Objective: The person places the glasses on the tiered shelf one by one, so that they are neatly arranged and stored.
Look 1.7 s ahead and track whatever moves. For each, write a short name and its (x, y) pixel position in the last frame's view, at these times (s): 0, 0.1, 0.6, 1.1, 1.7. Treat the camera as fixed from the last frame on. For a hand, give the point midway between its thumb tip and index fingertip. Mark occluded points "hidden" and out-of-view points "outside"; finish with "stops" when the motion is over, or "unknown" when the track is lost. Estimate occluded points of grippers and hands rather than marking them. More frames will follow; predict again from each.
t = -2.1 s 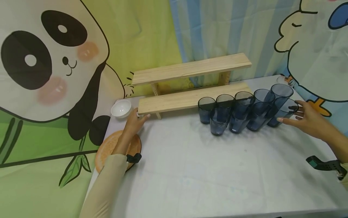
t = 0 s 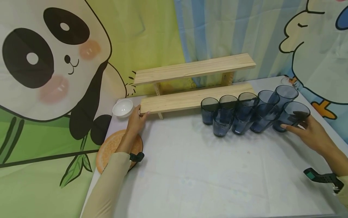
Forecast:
tall blue-gray glass: (291, 117) (293, 117) (309, 103) (304, 87) (264, 78)
right hand: (289, 118) (290, 118) (305, 103) (299, 87) (263, 81)

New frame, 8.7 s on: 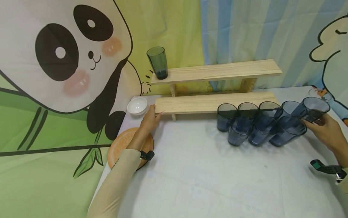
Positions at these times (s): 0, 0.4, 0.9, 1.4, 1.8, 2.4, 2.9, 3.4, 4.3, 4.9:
tall blue-gray glass: (310, 112) (311, 112) (321, 103) (327, 82) (308, 75) (266, 67) (237, 63) (210, 60) (186, 59) (181, 60)
right hand: (310, 115) (310, 116) (318, 105) (320, 85) (306, 78) (263, 71) (233, 66) (208, 62) (186, 58) (182, 59)

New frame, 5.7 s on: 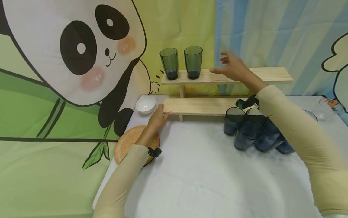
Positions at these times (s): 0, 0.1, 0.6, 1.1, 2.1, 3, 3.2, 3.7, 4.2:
tall blue-gray glass: (287, 145) (287, 145) (287, 145) (287, 145) (299, 141) (302, 143) (302, 143) (303, 145) (310, 139)
right hand: (216, 59) (223, 59) (269, 79) (315, 113) (294, 141) (294, 143) (296, 143) (296, 145) (304, 140)

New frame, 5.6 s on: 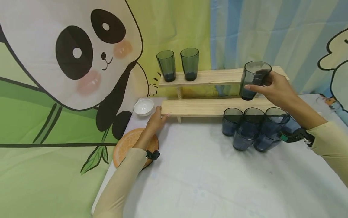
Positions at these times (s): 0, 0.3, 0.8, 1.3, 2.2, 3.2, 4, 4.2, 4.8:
tall blue-gray glass: (254, 80) (240, 73) (225, 64) (219, 61) stops
right hand: (250, 83) (235, 75) (220, 64) (215, 61) (219, 57) (300, 80) (297, 122) (294, 125) (294, 126)

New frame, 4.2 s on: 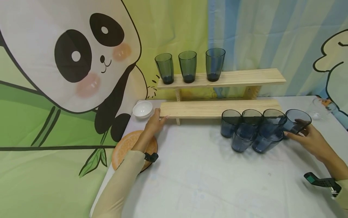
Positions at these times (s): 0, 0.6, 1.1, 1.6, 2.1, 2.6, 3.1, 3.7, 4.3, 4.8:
tall blue-gray glass: (294, 124) (294, 124) (298, 123) (307, 106) (302, 83) (275, 71) (251, 64) (242, 62) stops
right hand: (292, 126) (291, 126) (295, 126) (305, 110) (300, 85) (271, 74) (249, 64) (241, 61) (243, 65) (261, 83)

